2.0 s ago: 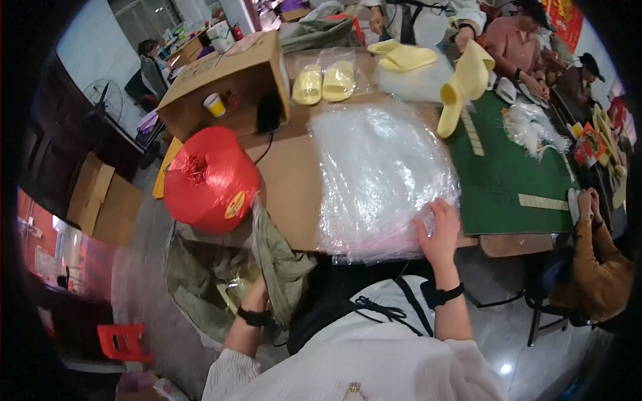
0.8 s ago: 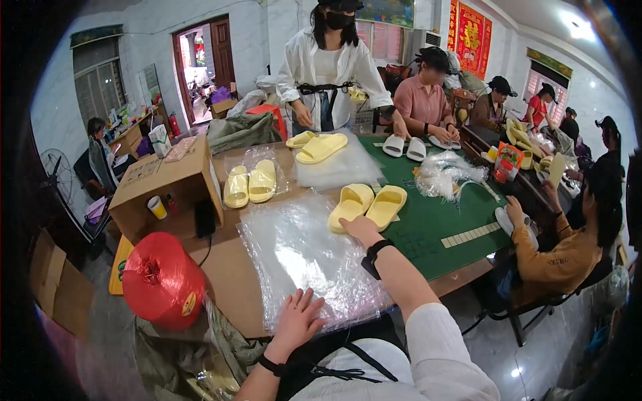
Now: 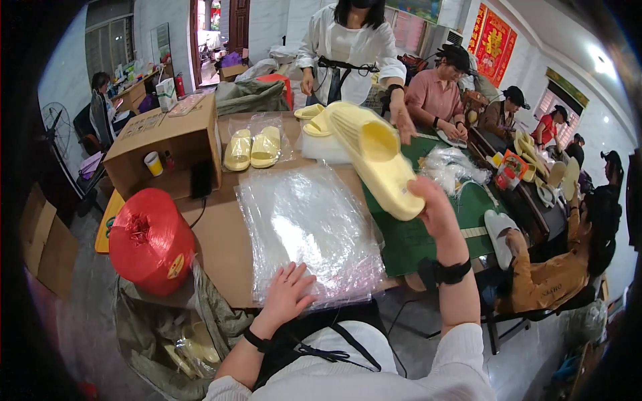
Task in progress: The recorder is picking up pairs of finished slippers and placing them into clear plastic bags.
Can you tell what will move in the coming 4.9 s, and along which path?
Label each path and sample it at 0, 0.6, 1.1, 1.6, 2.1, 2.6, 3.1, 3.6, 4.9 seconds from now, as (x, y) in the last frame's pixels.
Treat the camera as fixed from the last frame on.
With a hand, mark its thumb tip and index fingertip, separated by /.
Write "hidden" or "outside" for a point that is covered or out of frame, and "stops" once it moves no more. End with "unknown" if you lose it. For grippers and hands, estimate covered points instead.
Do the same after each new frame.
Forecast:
pair of yellow slippers: (376, 160) (319, 240) (311, 238) (400, 239) (427, 286) (346, 270) (290, 263) (336, 254) (417, 274)
left hand: (314, 298)/(313, 279) (314, 298)/(310, 274) (314, 298)/(312, 277) (308, 288)/(303, 285) (313, 292)/(310, 276) (329, 284)/(329, 265) (283, 266)/(282, 255) (283, 267)/(285, 255) (309, 290)/(311, 275)
right hand: (410, 179)/(403, 182) (330, 270)/(338, 265) (307, 240)/(320, 232) (392, 239)/(396, 225) (415, 284)/(400, 280) (348, 273)/(327, 270) (347, 317)/(340, 302) (375, 264)/(385, 241) (425, 275)/(420, 267)

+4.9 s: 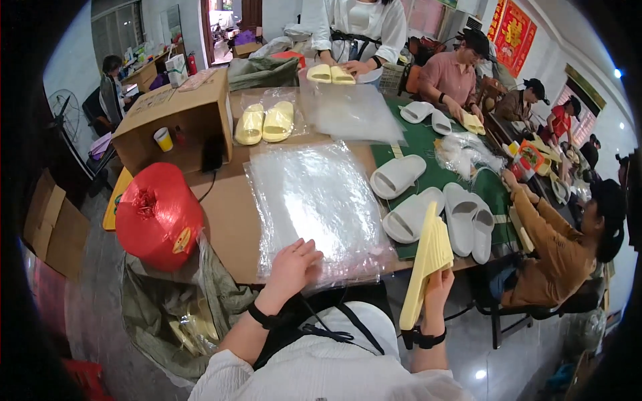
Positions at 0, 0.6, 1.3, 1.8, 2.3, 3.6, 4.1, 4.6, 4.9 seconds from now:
pair of yellow slippers: (428, 259) (394, 272) (357, 274) (339, 237) (322, 208) (327, 215) (342, 226) (124, 272) (177, 327)
clear plastic bag: (316, 213) (326, 219) (330, 215) (327, 216) (334, 219) (322, 221) (334, 228) (114, 272) (170, 330)
left hand: (318, 268)/(321, 253) (311, 246)/(311, 242) (336, 271)/(351, 263) (338, 277)/(353, 272) (326, 291)/(338, 295) (311, 250)/(305, 231) (322, 276)/(324, 255) (171, 322)/(158, 308) (197, 344)/(187, 339)
right hand: (436, 260)/(432, 252) (405, 279)/(408, 266) (359, 278)/(367, 280) (343, 244)/(354, 250) (326, 216)/(329, 207) (355, 259)/(367, 243) (346, 264)/(353, 248) (367, 258)/(370, 254) (363, 258)/(367, 256)

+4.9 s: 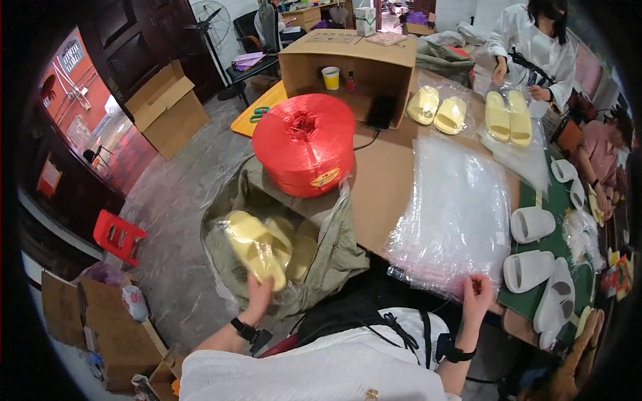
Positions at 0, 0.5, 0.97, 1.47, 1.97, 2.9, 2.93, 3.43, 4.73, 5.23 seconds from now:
pair of yellow slippers: (259, 248) (277, 212) hidden hidden hidden hidden hidden hidden hidden hidden
pair of light grey slippers: (531, 248) (531, 248) (531, 248) (531, 248) (531, 248) (544, 240) (543, 240) (467, 248) (507, 317) (507, 318)
left hand: (268, 273)/(261, 263) (300, 216)/(303, 214) (280, 219)/(283, 217) (396, 272)/(404, 249) (426, 278)/(438, 259) (427, 281)/(438, 262) (427, 281)/(438, 262) (428, 281)/(439, 260) (440, 278)/(445, 248) (440, 267)/(446, 260)
right hand: (468, 280)/(471, 281) (468, 282)/(471, 284) (458, 281)/(462, 281) (453, 282)/(459, 281) (533, 279)/(541, 272) (548, 246)/(554, 239) (550, 245)/(556, 237) (472, 245)/(486, 235) (500, 320)/(502, 312) (502, 321)/(506, 313)

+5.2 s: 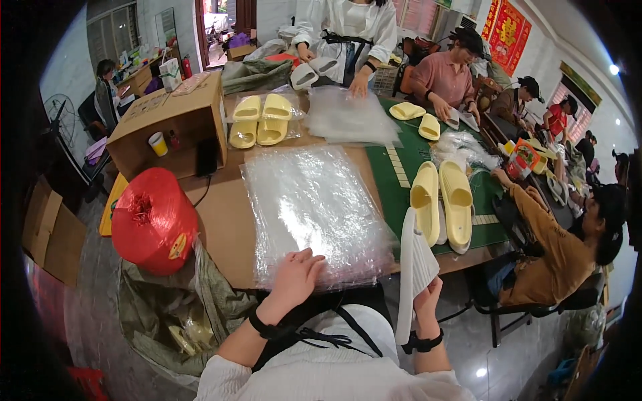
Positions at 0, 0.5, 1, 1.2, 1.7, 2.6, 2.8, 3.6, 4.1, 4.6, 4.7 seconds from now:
pair of light grey slippers: (415, 269) (356, 291) (341, 257) (321, 227) (321, 224) (326, 219) (326, 217) (321, 209) (329, 209) (363, 214) (348, 219)
clear plastic bag: (316, 216) (315, 213) (322, 219) (321, 227) (324, 239) (329, 223) (327, 221) (319, 213) (329, 212) (362, 214) (348, 219)
left hand: (319, 267)/(321, 257) (311, 251)/(317, 242) (352, 294)/(370, 280) (352, 303)/(371, 291) (265, 271)/(270, 271) (267, 266)/(267, 265) (273, 266)/(273, 265) (289, 249)/(283, 241) (310, 249)/(308, 242) (326, 285)/(318, 253) (315, 295)/(303, 258)
right hand: (414, 273)/(414, 264) (368, 300)/(371, 292) (346, 272)/(349, 267) (329, 234)/(335, 233) (339, 314)/(334, 299) (407, 241)/(402, 240) (402, 239)/(400, 235) (343, 275)/(343, 253) (362, 257)/(379, 234) (368, 267)/(373, 254) (352, 280)/(356, 264)

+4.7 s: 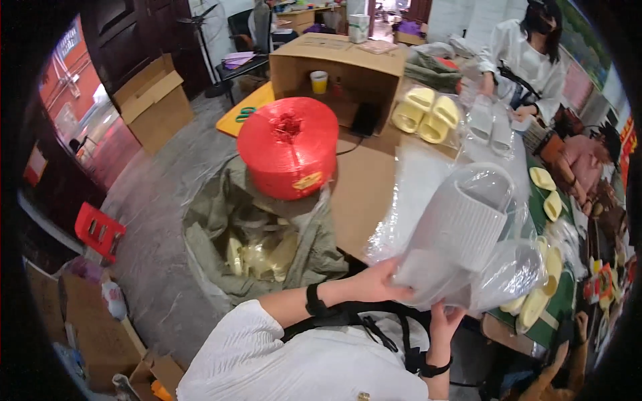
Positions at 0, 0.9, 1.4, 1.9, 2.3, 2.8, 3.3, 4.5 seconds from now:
pair of light grey slippers: (471, 246) (262, 248) (268, 239) hidden hidden hidden (274, 256) (274, 256)
clear plastic bag: (471, 246) (263, 253) (268, 239) hidden hidden hidden (274, 256) (274, 256)
pair of yellow slippers: (538, 289) (538, 289) (538, 289) (538, 289) (538, 289) (531, 271) (452, 260) (490, 329)
left hand: (410, 294)/(417, 256) (268, 266)/(266, 258) (286, 258)/(287, 262) (273, 258)/(260, 255) (408, 279)/(422, 251) (403, 275)/(414, 251) (399, 287)/(414, 260) (411, 252)/(416, 257)
right hand: (434, 299)/(446, 288) (456, 294)/(456, 292) (448, 292)/(450, 291) (444, 296)/(447, 295) (519, 281)/(537, 283) (528, 271)/(530, 278) (450, 260)/(458, 267) (486, 334)/(490, 326)

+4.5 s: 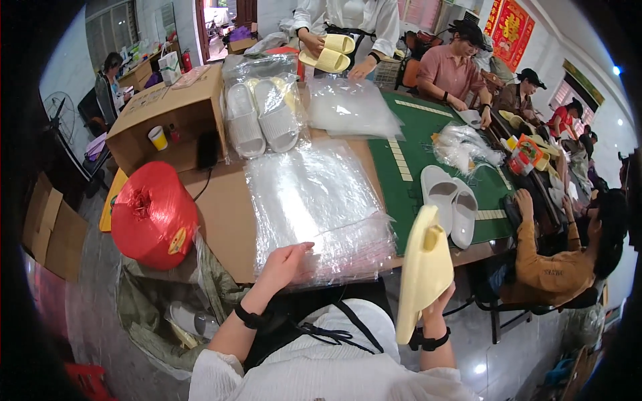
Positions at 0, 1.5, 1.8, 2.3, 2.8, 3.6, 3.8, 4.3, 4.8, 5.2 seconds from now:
pair of yellow slippers: (424, 271) (343, 255) (336, 241) (323, 213) (324, 217) (328, 208) (322, 208) (326, 219) (332, 202) (171, 274)
clear plastic bag: (321, 216) (317, 207) (326, 214) (325, 221) (325, 227) (325, 211) (321, 212) (326, 219) (341, 198) (177, 270)
left hand: (302, 248)/(311, 248) (328, 270)/(350, 252) (341, 289)/(366, 276) (297, 295)/(315, 281) (287, 272)/(287, 278) (276, 256)/(281, 251) (286, 262)/(282, 258) (290, 251)/(290, 242) (323, 266)/(322, 245) (199, 333)/(193, 317)
right hand: (425, 275)/(426, 265) (349, 266)/(355, 263) (338, 259)/(341, 257) (322, 242)/(333, 223) (398, 257)/(397, 260) (401, 232)/(399, 229) (390, 242)/(389, 243) (365, 252)/(370, 235) (356, 265)/(380, 240) (341, 266)/(344, 248)

